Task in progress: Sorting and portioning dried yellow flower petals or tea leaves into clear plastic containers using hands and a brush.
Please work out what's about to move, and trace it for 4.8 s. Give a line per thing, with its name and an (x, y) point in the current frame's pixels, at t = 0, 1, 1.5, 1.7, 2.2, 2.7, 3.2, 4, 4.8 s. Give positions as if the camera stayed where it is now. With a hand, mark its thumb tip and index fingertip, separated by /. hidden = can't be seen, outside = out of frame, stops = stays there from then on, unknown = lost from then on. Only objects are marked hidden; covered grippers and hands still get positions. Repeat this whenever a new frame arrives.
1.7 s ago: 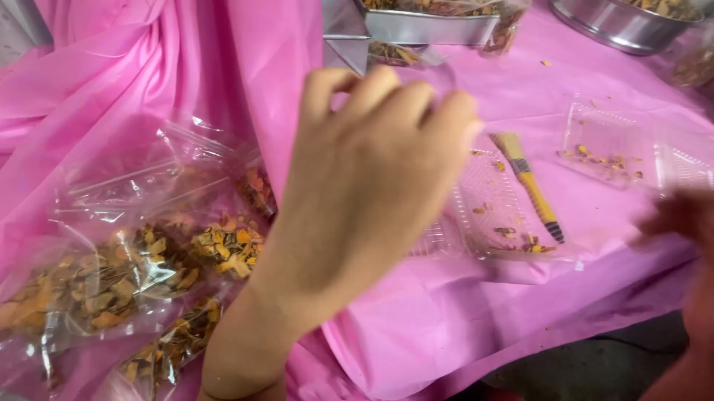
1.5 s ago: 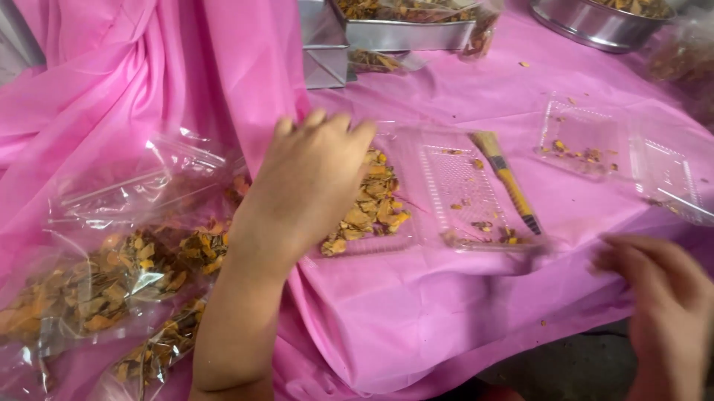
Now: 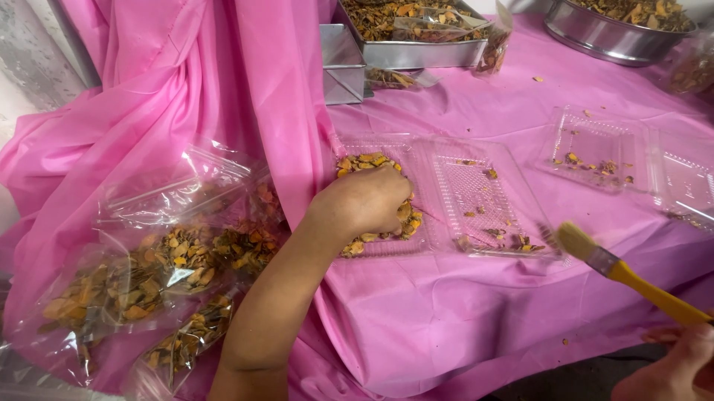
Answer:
yellow-handled paintbrush: (627, 276) (608, 238) (556, 213) (558, 204) (540, 226) (541, 223) (608, 219) (599, 221) (584, 231)
oval dried yellow slice: hidden hidden (444, 146) (446, 139) (465, 155) (468, 131) (478, 150) (476, 140) (475, 151)
left hand: (386, 228)/(381, 217) (386, 185)/(391, 197) (449, 153)/(458, 143) (449, 147)/(455, 130) (460, 148)/(470, 139) (459, 142)/(465, 123) (473, 151)/(480, 136) (467, 139)/(476, 126) (473, 161)/(482, 141)
right hand: (700, 323)/(675, 315) (634, 210)/(597, 232) (585, 210)/(564, 194) (569, 211)/(551, 186) (580, 227)/(543, 219) (581, 241)/(553, 225) (624, 247)/(590, 232) (654, 240)/(598, 219) (643, 236)/(583, 224)

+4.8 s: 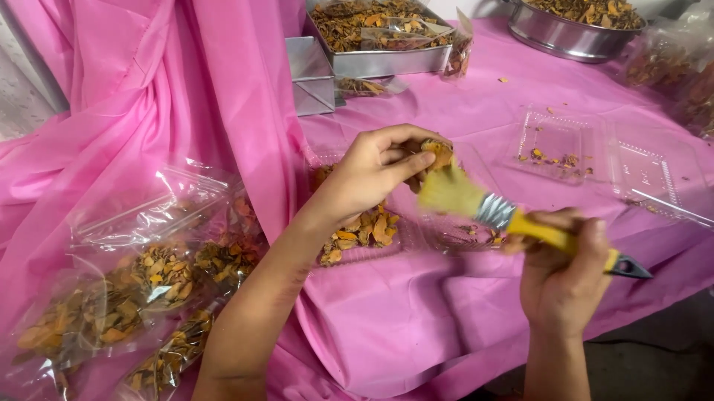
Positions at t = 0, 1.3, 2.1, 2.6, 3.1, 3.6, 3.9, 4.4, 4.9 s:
yellow-handled paintbrush: (524, 225) (564, 243) (513, 251) (523, 267) (567, 267) (546, 262) (514, 262) (515, 265) (504, 262)
oval dried yellow slice: (437, 154) (462, 225) stops
left hand: (436, 163)/(444, 144) (367, 229)/(390, 207) (426, 182)/(429, 186) (436, 195)/(433, 196) (445, 190)/(444, 171) (386, 243)/(396, 219) (381, 227)/(388, 227) (383, 220)/(380, 221) (388, 211)/(390, 215)
right hand: (596, 224)/(543, 217) (628, 251)/(576, 243) (567, 268)/(528, 256) (579, 276)/(535, 265) (641, 282)/(585, 269) (607, 270)/(559, 264) (568, 264)/(527, 262) (563, 264)/(524, 264) (549, 271)/(514, 263)

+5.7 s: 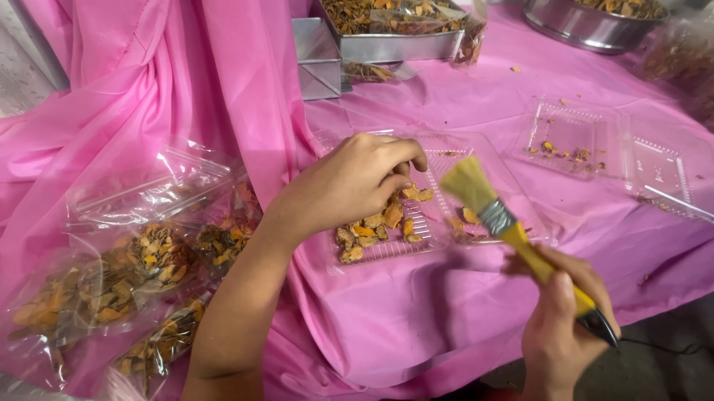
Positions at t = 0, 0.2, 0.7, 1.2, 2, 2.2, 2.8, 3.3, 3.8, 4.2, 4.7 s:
yellow-handled paintbrush: (520, 242) (505, 234) (508, 241) (489, 287) (548, 279) (536, 288) (507, 277) (471, 264) (504, 266) (502, 258) (465, 264)
ragged dried yellow slice: (417, 194) (416, 181) (430, 201) (432, 193) hidden hidden hidden hidden hidden hidden hidden
flat dried tan slice: hidden hidden hidden hidden hidden hidden (389, 200) (414, 202) (422, 197) (429, 192) (439, 186)
left hand: (411, 177)/(416, 179) (411, 174)/(417, 177) (417, 181)/(437, 178) (424, 174)/(441, 170) (367, 221)/(374, 209) (359, 222)/(380, 209) (378, 192)/(386, 197) (398, 195)/(411, 211) (429, 190)/(428, 192) (437, 166)/(434, 157) (449, 175)/(445, 164)
right hand: (555, 269)/(536, 248) (543, 266)/(528, 247) (556, 282)/(535, 257) (560, 316)/(532, 290) (607, 315)/(581, 292) (596, 321)/(565, 295) (564, 302)/(536, 283) (508, 293)/(495, 270) (556, 304)/(534, 277) (558, 302)/(538, 275) (528, 292)/(501, 265)

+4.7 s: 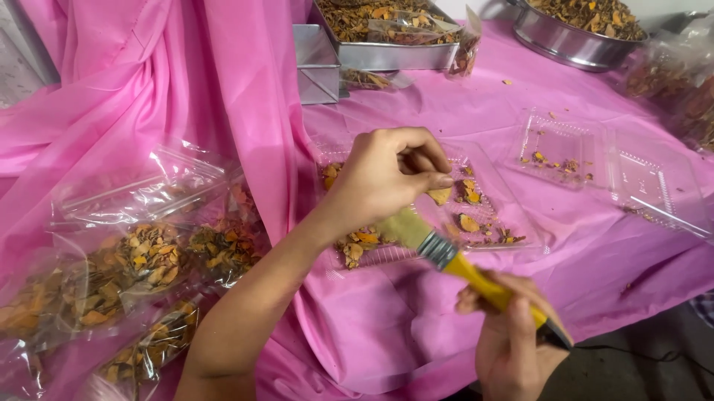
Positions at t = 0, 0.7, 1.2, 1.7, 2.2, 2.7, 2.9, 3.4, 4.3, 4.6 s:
yellow-handled paintbrush: (464, 271) (531, 262) (514, 268) (504, 261) (518, 291) (537, 302) (581, 299) (544, 304) (510, 293) (473, 276)
flat dried tan slice: (440, 194) (454, 201) (442, 205) (441, 207) (465, 228) (455, 201) (451, 228) (451, 228) hidden hidden
broad dried orange-brown slice: hidden hidden hidden hidden hidden hidden hidden hidden (409, 202) (403, 223)
left hand: (451, 183)/(448, 172) (451, 191)/(458, 184) (446, 198)/(454, 196) (445, 199)/(454, 198) (470, 210)/(477, 200) (457, 189)/(463, 183) (455, 184)/(468, 173) (369, 226)/(380, 189) (379, 189)/(388, 200) (392, 194)/(400, 212)
right hand: (526, 300)/(499, 273) (577, 314)/(559, 288) (563, 320)/(542, 295) (550, 306)/(529, 283) (553, 318)/(549, 300) (578, 337)/(563, 312) (617, 342)/(608, 320) (587, 343)/(572, 314) (544, 326)/(539, 316) (509, 312)/(501, 289)

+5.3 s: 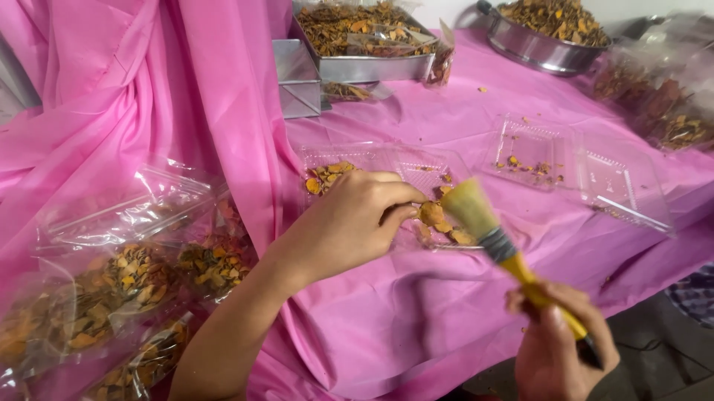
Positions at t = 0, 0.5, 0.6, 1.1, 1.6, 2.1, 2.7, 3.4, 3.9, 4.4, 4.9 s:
yellow-handled paintbrush: (518, 268) (524, 303) (536, 302) (524, 285) (527, 294) (527, 288) (546, 316) (487, 291) (431, 228) (458, 231) (471, 228)
broad dried orange-brown slice: (431, 213) (442, 234) (447, 236) (450, 227) (458, 240) (456, 235) hidden hidden hidden hidden hidden
dark-edged dried yellow slice: hidden hidden hidden hidden hidden hidden hidden (348, 158) (371, 166) (397, 174) (408, 176)
left hand: (405, 204)/(429, 201) (427, 219)/(446, 217) (437, 226)/(452, 224) (434, 226)/(443, 220) (443, 234)/(454, 224) (438, 229)/(449, 224) (349, 170)/(365, 160) (344, 159)/(350, 164) (369, 164)/(375, 158) (388, 182)/(404, 177) (402, 171)/(411, 163)
right hand: (543, 302)/(541, 284) (564, 343)/(548, 320) (571, 343)/(558, 321) (561, 336)/(550, 310) (559, 336)/(545, 312) (559, 342)/(555, 312) (583, 354)/(569, 326) (525, 324)/(512, 301) (461, 260)/(457, 243) (478, 263)/(473, 245) (491, 263)/(491, 246)

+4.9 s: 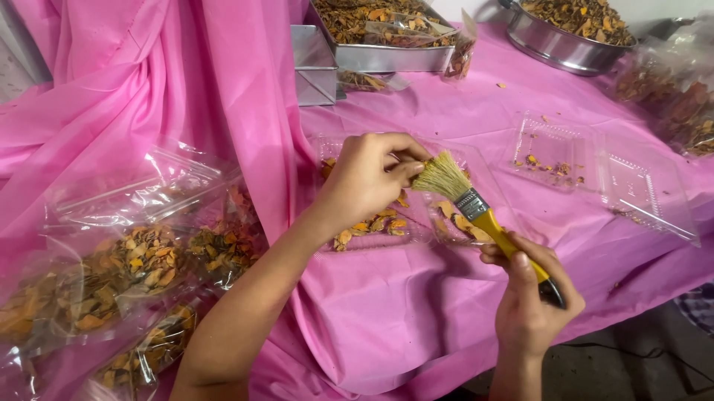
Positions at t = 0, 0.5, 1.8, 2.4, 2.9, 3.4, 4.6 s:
yellow-handled paintbrush: (489, 224) (505, 227) (533, 278) (577, 290) (476, 299) (512, 297) (532, 304)
dark-edged dried yellow slice: (425, 167) (442, 165) (473, 183) (489, 182) (497, 189) (484, 182) (449, 185)
left hand: (419, 163)/(429, 155) (426, 168)/(437, 161) (459, 181)/(486, 172) (479, 187)/(497, 173) (486, 184)/(492, 210) (474, 168)/(482, 183) (384, 200)/(390, 195)
right hand: (509, 260)/(509, 243) (521, 269)/(514, 252) (567, 331)/(560, 305) (610, 346)/(602, 320) (514, 353)/(513, 325) (550, 348)/(540, 320) (578, 349)/(557, 324)

